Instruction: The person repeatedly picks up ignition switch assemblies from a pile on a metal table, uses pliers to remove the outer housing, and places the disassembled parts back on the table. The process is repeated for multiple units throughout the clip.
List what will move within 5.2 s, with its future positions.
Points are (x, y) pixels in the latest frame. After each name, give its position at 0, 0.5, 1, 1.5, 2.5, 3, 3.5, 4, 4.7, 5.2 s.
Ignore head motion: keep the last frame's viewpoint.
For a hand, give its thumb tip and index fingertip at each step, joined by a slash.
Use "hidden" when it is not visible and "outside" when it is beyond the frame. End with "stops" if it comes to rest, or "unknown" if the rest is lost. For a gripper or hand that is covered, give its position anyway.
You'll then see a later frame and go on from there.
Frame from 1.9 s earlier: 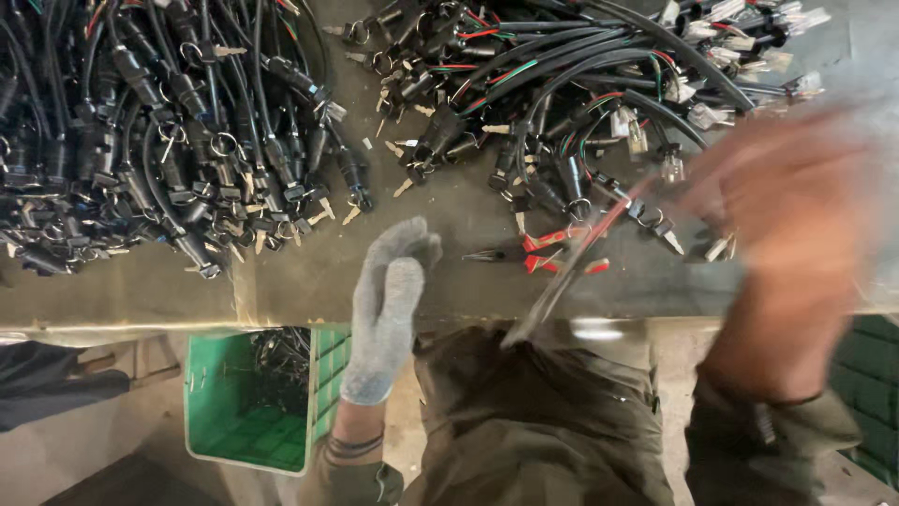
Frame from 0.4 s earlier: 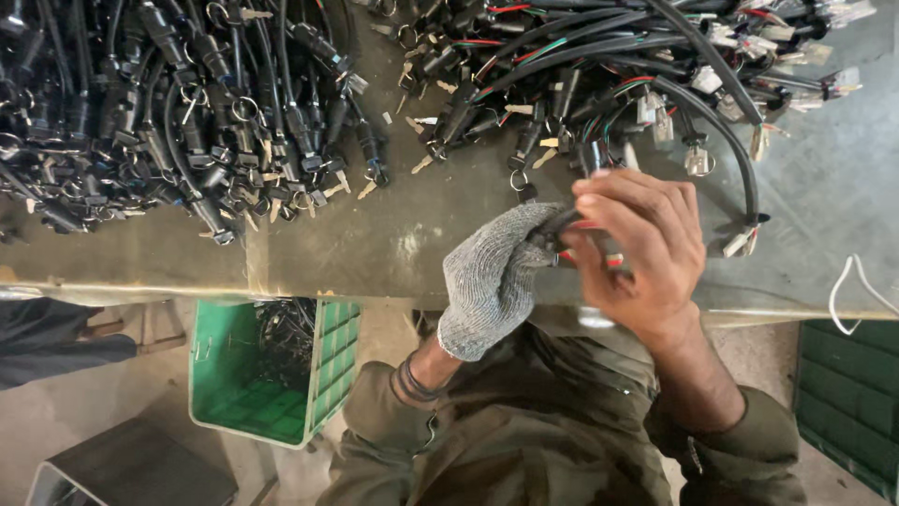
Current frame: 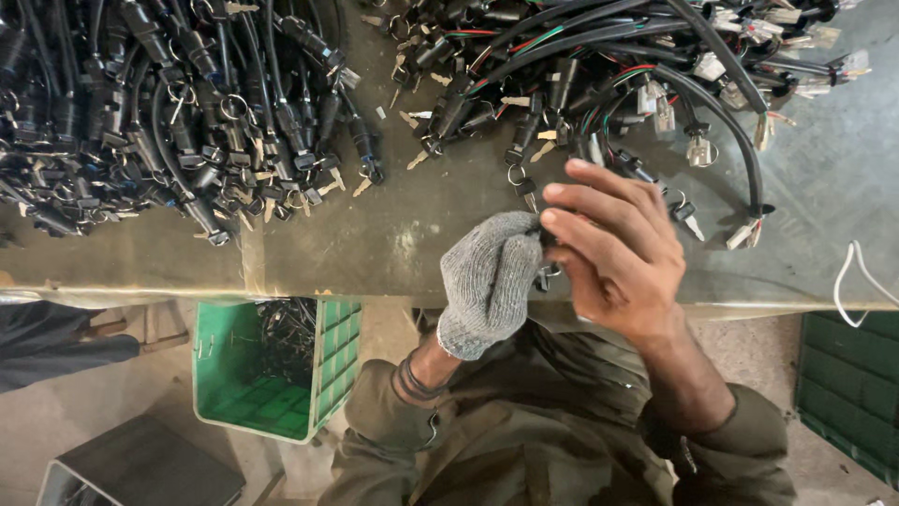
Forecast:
black ignition switch with cable: (542, 236) (535, 208) (513, 203) (419, 166) hidden hidden hidden hidden hidden hidden
black ignition switch with cable: hidden hidden hidden hidden (744, 85) (596, 194) (579, 214) (560, 212) hidden hidden
left hand: (526, 237)/(527, 219) (514, 227)/(501, 189) (483, 192)/(516, 159) (375, 179)/(390, 112) (473, 139)/(437, 73) (561, 304)/(546, 245) (563, 317)/(545, 282) (552, 308)/(544, 277) (525, 288)/(474, 219) (536, 297)/(525, 248)
right hand: (543, 238)/(553, 213) (545, 226)/(548, 218) (537, 214)/(540, 188) (602, 171)/(591, 115) (817, 63)/(765, 61) (626, 164)/(569, 162) (589, 236)/(572, 217) (554, 231)/(564, 212) (789, 82)/(779, 78) (682, 3)/outside

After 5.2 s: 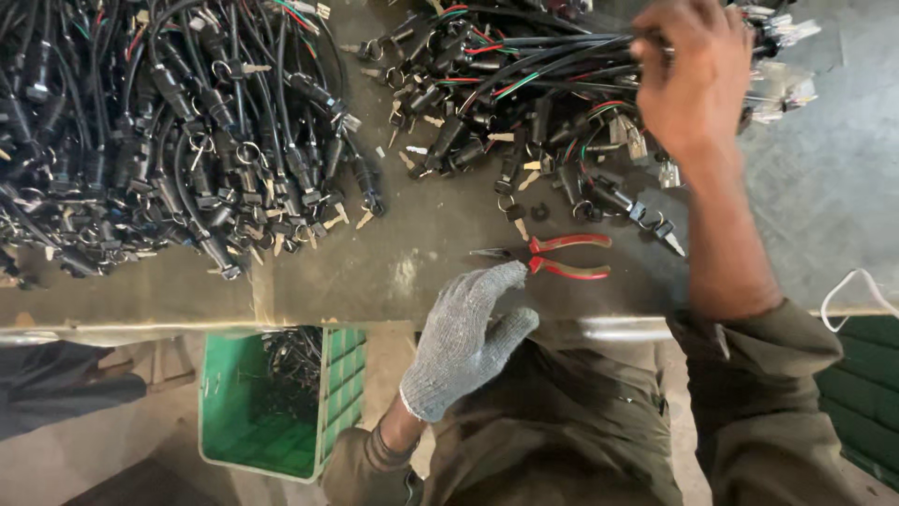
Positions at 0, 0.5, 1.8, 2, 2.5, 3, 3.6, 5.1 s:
black ignition switch with cable: (632, 45) (561, 257) (456, 226) (484, 246) (474, 310) (490, 291) (492, 284) (484, 272)
left hand: (531, 316)/(518, 270) (546, 276)/(528, 220) (456, 267)/(487, 253) (493, 270)/(502, 244) (524, 308)/(513, 288) (536, 296)/(513, 264) (553, 308)/(539, 262) (529, 296)/(517, 266)
right hand: (643, 49)/(644, 29) (617, 251)/(609, 231) (618, 252)/(641, 188) (520, 307)/(529, 249) (548, 298)/(543, 253) (562, 300)/(558, 253) (562, 305)/(557, 271) (543, 302)/(535, 274)

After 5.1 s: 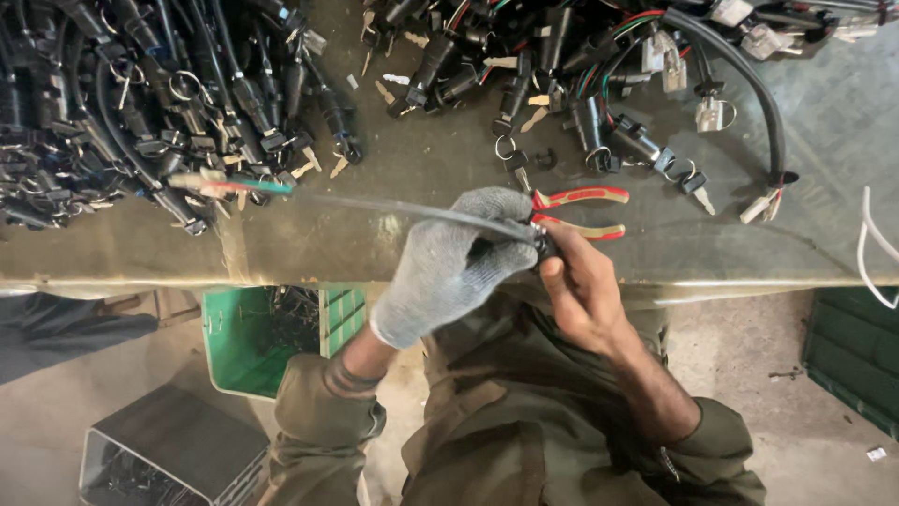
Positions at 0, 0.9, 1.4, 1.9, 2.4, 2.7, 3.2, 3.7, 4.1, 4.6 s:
red-handled pliers: (551, 211) (551, 211) (551, 211) (551, 211) (538, 218) (631, 244) (557, 279) (541, 273) (566, 279) (570, 279)
black ignition switch with cable: (478, 225) (487, 238) (537, 181) (530, 182) (502, 180) (555, 225) (565, 222) (568, 232) (581, 236) (588, 239)
left hand: (528, 256)/(515, 220) (529, 291)/(539, 263) (542, 272)/(542, 219) (542, 253)/(548, 223) (485, 251)/(509, 239) (493, 285)/(530, 264) (497, 283)/(524, 264) (506, 282)/(508, 237) (529, 303)/(521, 244) (554, 308)/(519, 227)
right hand: (544, 260)/(536, 226) (552, 275)/(517, 274) (561, 257)/(553, 228) (559, 247)/(562, 231) (547, 240)/(568, 193) (578, 248)/(574, 225) (551, 281)/(545, 237) (531, 270)/(539, 245) (529, 263)/(568, 254) (562, 289)/(558, 254)

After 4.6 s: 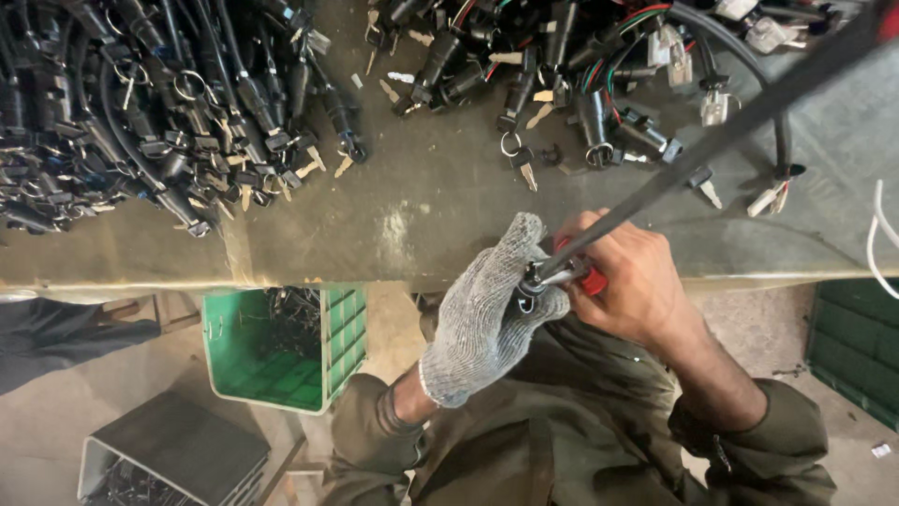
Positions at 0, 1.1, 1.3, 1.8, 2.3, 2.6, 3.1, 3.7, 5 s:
red-handled pliers: (580, 271) (580, 285) (582, 284) (598, 283) (606, 286) (598, 256) (584, 209) (604, 206) (604, 206)
black ignition switch with cable: (597, 232) (605, 238) (602, 261) (599, 247) (614, 267) (621, 261) hidden hidden hidden
black ignition switch with cable: hidden hidden hidden hidden hidden hidden hidden outside (607, 219)
left hand: (563, 302)/(527, 221) (543, 287)/(535, 221) (565, 320)/(547, 229) (579, 335)/(556, 242) (579, 347)/(573, 249) (569, 358)/(583, 264) (430, 234)/(390, 160) (514, 141)/(479, 56) (546, 287)/(547, 202)
right hand: (569, 285)/(565, 250) (561, 287)/(578, 265) (548, 264)/(580, 260) (551, 255)/(576, 250) (553, 269)/(581, 251) (530, 259)/(571, 252) (550, 234)/(593, 178) outside (644, 229)/(607, 247)

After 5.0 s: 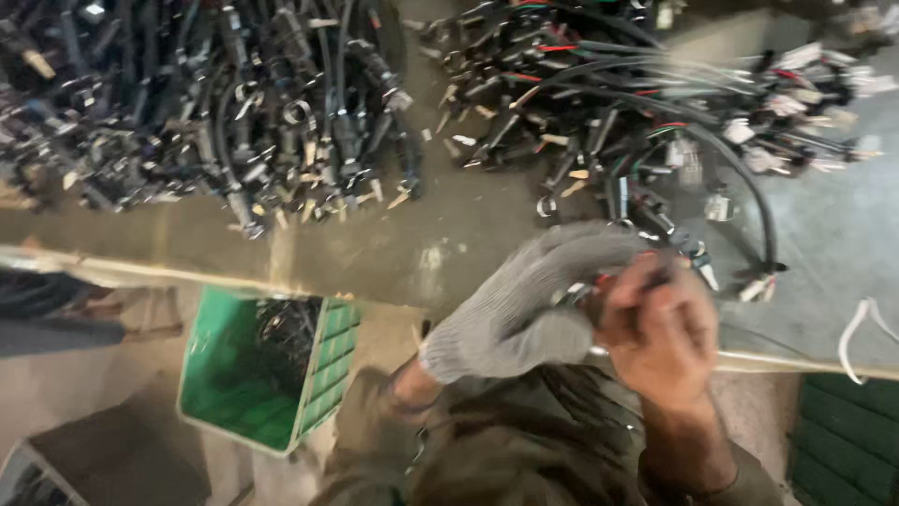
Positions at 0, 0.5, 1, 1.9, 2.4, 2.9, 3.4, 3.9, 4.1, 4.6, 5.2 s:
black ignition switch with cable: (632, 274) (572, 253) hidden hidden hidden hidden hidden hidden hidden hidden hidden
black ignition switch with cable: hidden hidden hidden (628, 279) (628, 306) (629, 306) (643, 306) (592, 284) (664, 379) (651, 351) (512, 284)
left hand: (580, 318)/(587, 253) (521, 333)/(517, 302) (508, 286)/(509, 258) (540, 297)/(552, 275) (487, 252)/(523, 241) (518, 269)/(532, 235) (529, 280)/(546, 263) (539, 298)/(559, 300) (670, 372)/(681, 326) (603, 393)/(612, 364) (552, 299)/(546, 272)
right hand: (659, 289)/(628, 299) (563, 292)/(570, 314) (725, 167)/(766, 123) (600, 314)/(616, 283) (549, 323)/(557, 313) (552, 305)/(554, 274) (548, 295)/(551, 280) (586, 305)/(599, 279) (677, 373)/(643, 304) (821, 365)/(789, 265) (566, 298)/(584, 253)

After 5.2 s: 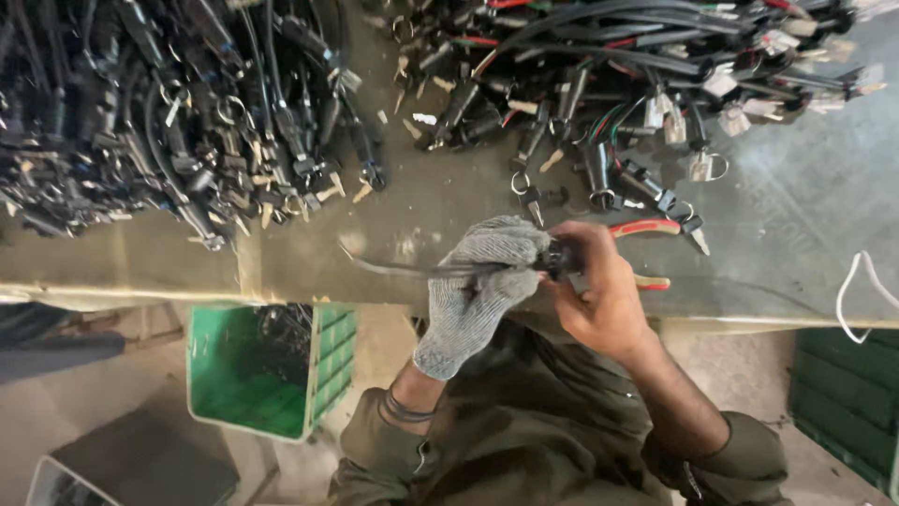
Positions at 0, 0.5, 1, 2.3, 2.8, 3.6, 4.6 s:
red-handled pliers: (628, 246) (628, 246) (628, 246) (628, 246) (591, 251) (599, 296) (601, 305)
black ignition switch with cable: (492, 267) (490, 281) (492, 263) (534, 233) (515, 202) (603, 268) (606, 269)
left hand: (534, 280)/(524, 252) (549, 289)/(536, 264) (552, 282)/(527, 251) (562, 288)/(571, 274) (511, 272)/(529, 229) (538, 355)/(534, 290) (563, 333)/(540, 264)
right hand: (551, 273)/(565, 223) (570, 281)/(561, 245) (564, 288)/(566, 252) (575, 291)/(551, 273) (570, 285)/(608, 220) (556, 287)/(590, 277) (584, 309)/(589, 282)

